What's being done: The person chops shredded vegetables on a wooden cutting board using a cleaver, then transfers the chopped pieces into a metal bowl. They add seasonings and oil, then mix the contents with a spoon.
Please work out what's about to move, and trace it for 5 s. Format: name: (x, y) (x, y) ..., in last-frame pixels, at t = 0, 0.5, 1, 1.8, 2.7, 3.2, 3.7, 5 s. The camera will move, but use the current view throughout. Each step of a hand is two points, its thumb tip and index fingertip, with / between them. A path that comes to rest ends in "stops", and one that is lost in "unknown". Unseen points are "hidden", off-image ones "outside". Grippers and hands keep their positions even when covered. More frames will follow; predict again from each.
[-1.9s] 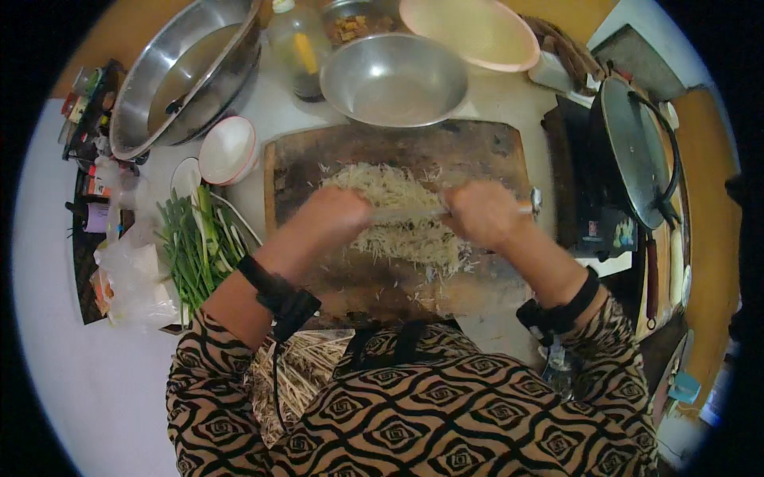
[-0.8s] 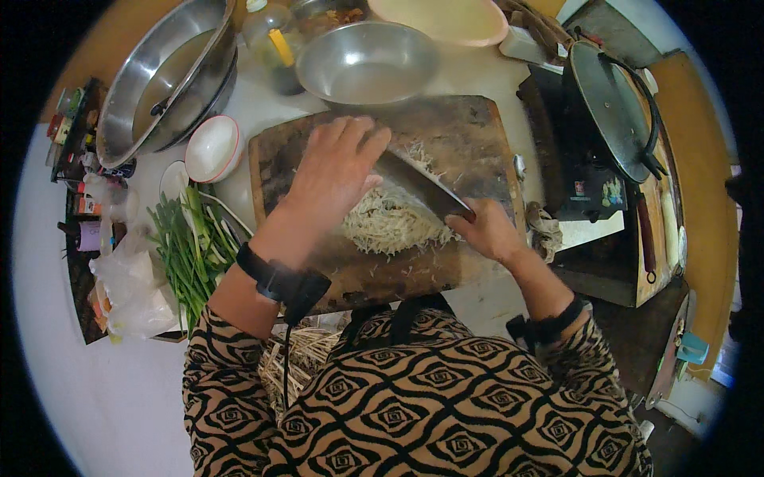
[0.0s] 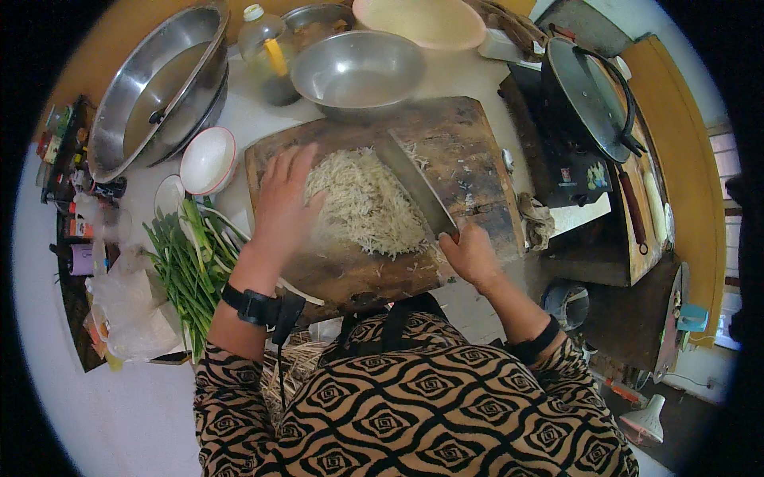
cleaver with wooden handle: (415, 185) (398, 227) (389, 204) (379, 187) (383, 189) (407, 261) (404, 225) (368, 227)
pile of pale shredded vegetables: (364, 200) (372, 216) stops
left hand: (320, 195)/(313, 150) (360, 230)/(356, 225) (339, 222)/(339, 215) (332, 212)/(330, 209) (346, 205)/(339, 203) (355, 277)/(352, 274) (358, 237)/(358, 236) (306, 262)/(291, 240)
right hand: (441, 238)/(449, 235) (436, 243)/(443, 237) (430, 200)/(435, 190) (420, 183)/(425, 174) (427, 184)/(430, 183) (452, 262)/(454, 259) (443, 226)/(444, 220) (423, 245)/(417, 227)

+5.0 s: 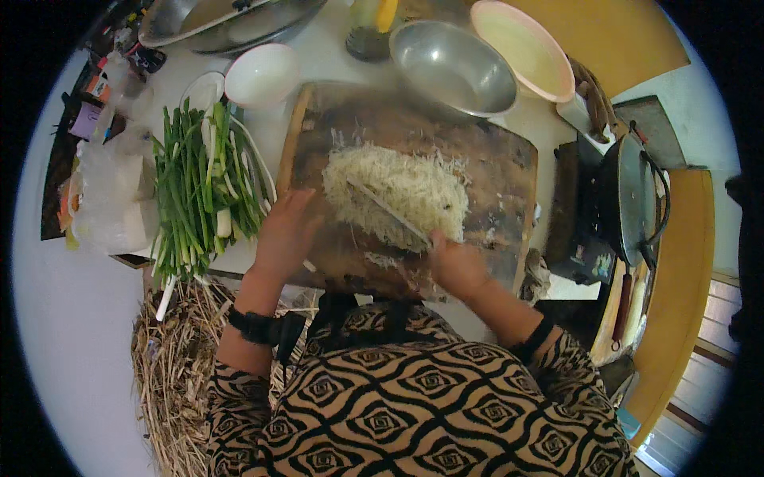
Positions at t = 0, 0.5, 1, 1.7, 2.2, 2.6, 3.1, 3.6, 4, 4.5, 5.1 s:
cleaver with wooden handle: (390, 213) (425, 190) (430, 177) (408, 194) (425, 188) (444, 191) (502, 229) (449, 185) (415, 187) (406, 200) (412, 206)
left hand: (317, 220)/(312, 191) (325, 206)/(315, 180) (339, 189)/(328, 161) (331, 226)/(331, 219) (323, 222)/(319, 215) (318, 213)/(315, 210) (322, 201)/(316, 196) (312, 210)/(310, 199) (314, 225)/(315, 214) (311, 255)/(312, 240) (316, 272)/(315, 257)
right hand: (434, 254)/(437, 234) (461, 238)/(470, 220) (475, 227)/(474, 207) (470, 211)/(460, 197) (461, 241)/(469, 224) (467, 238)/(477, 217) (500, 262)/(502, 259) (463, 237)/(476, 221) (444, 238)/(455, 219) (453, 255)/(459, 235) (460, 244)/(465, 223)

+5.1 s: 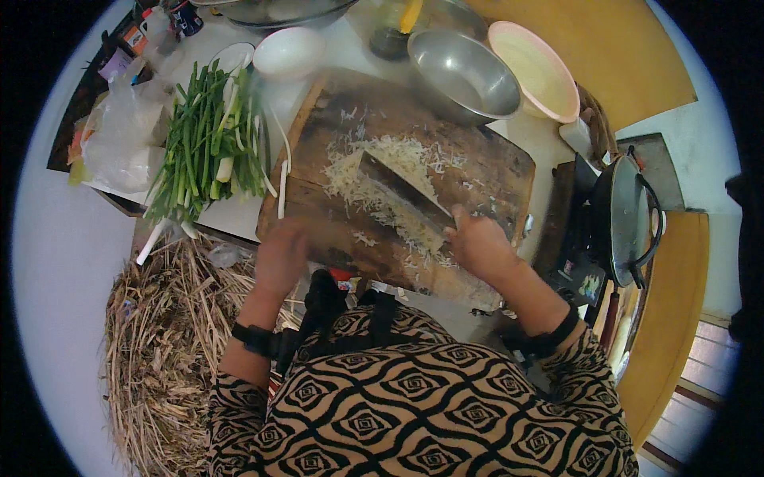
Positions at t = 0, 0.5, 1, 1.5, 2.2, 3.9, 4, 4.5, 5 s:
cleaver with wooden handle: (406, 192) (415, 186) (469, 192) (449, 182) (468, 213) (445, 168) (440, 159) (393, 170) (398, 184)
left hand: (302, 241)/(304, 225) (300, 231)/(300, 219) (354, 232)/(359, 222) (337, 204)/(343, 195) (381, 154)/(384, 150) (349, 176)/(345, 175) (337, 186)/(331, 188) (265, 339)/(260, 339) (285, 324)/(281, 323)
right hand: (448, 235)/(456, 216) (455, 222)/(464, 202) (478, 236)/(481, 229) (459, 231)/(471, 223) (469, 259)/(481, 253) (473, 221)/(479, 209) (472, 209)/(477, 198) (449, 187)/(450, 180) (436, 224)/(447, 212)

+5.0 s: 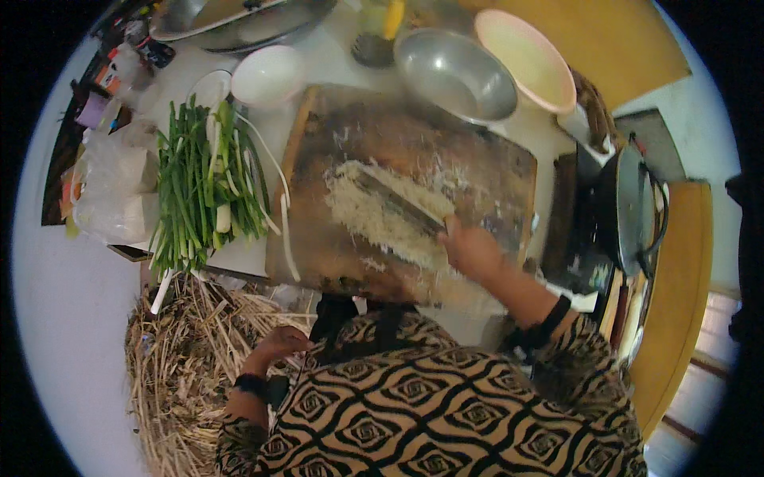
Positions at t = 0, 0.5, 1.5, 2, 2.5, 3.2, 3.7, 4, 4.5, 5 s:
cleaver with wooden handle: (400, 203) (439, 181) (447, 225) (463, 238) (455, 239) (437, 263) (441, 257) (493, 244) (496, 271) (425, 244)
pile of pale shredded vegetables: (388, 212) (388, 212) (388, 212) (388, 212) (388, 212) (388, 212) (388, 212) (388, 212) (388, 212) (415, 221)
left hand: (304, 346)/(300, 345) (290, 303)/(288, 304) (440, 277)/(447, 223) (408, 241)/(412, 189) (420, 254)/(433, 206) (428, 315)/(473, 244) (391, 292)/(420, 216) (372, 252)/(384, 184) (326, 187)/(309, 163) (381, 210)/(366, 184)
right hand: (442, 240)/(452, 227) (467, 229)/(474, 217) (463, 255)/(455, 253) (473, 272)/(471, 271) (466, 273)/(462, 269) (449, 280)/(458, 269) (460, 289)/(466, 284) (496, 292)/(503, 287) (488, 301)/(487, 300) (413, 277)/(417, 277)

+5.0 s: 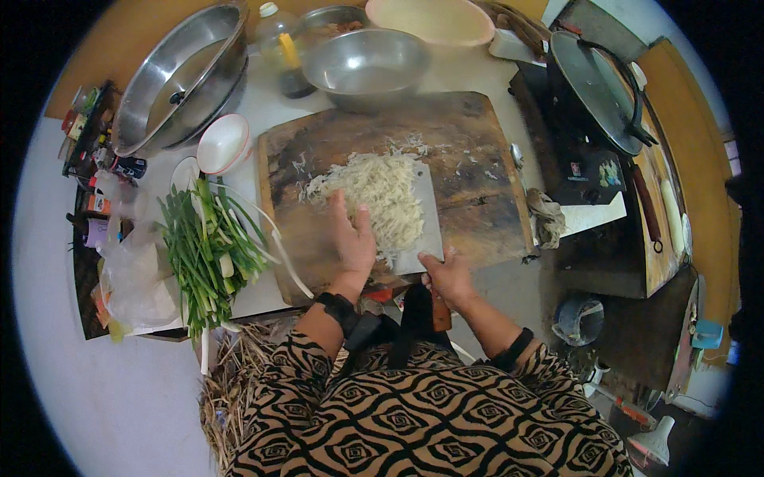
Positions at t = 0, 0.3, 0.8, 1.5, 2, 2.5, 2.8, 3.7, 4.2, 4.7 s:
cleaver with wooden handle: (418, 221) (399, 217) (400, 190) (398, 57) (406, 36) (411, 57) (426, 52) (460, 82) (523, 176) (465, 149)
pile of pale shredded vegetables: (384, 199) (362, 202) (359, 183) (381, 44) (356, 55) (367, 74) stops
left hand: (362, 208)/(339, 192) (363, 202)/(345, 190) (363, 175)/(341, 158) (328, 43)/(343, 53) (397, 46)/(390, 34) (394, 57)/(392, 47) (365, 66)/(361, 64) (331, 47)/(355, 60) (312, 178)/(323, 179) (294, 206)/(290, 198)
right hand: (420, 255)/(426, 255) (399, 253)/(407, 252) (403, 233)/(408, 234) (415, 66)/(416, 70) (422, 52)/(421, 59) (436, 65)/(436, 69) (460, 68)/(460, 71) (481, 116)/(479, 122) (534, 208)/(532, 212) (485, 178)/(487, 181)

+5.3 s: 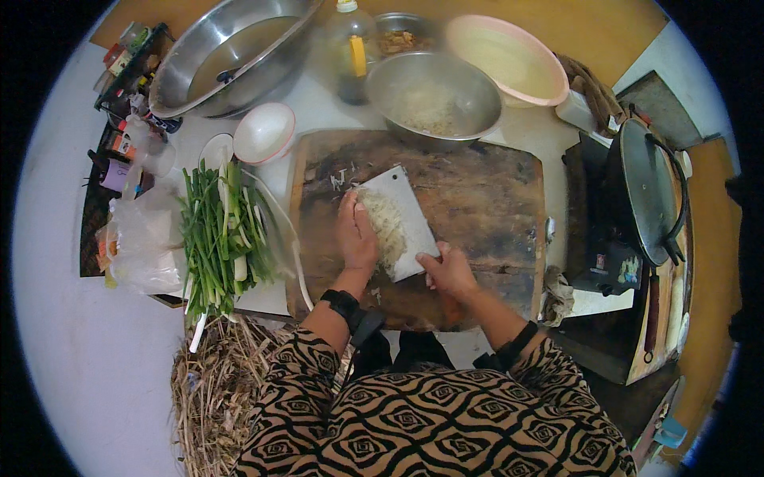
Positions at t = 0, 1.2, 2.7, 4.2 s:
cleaver with wooden handle: (400, 223) (463, 76) (471, 88) (404, 214)
left hand: (359, 207)/(354, 194) (427, 81)/(408, 69) (388, 52)/(428, 76) (303, 250)/(310, 252)
right hand: (418, 255)/(426, 258) (490, 106)/(492, 105) (494, 118)/(493, 122) (461, 218)/(443, 208)

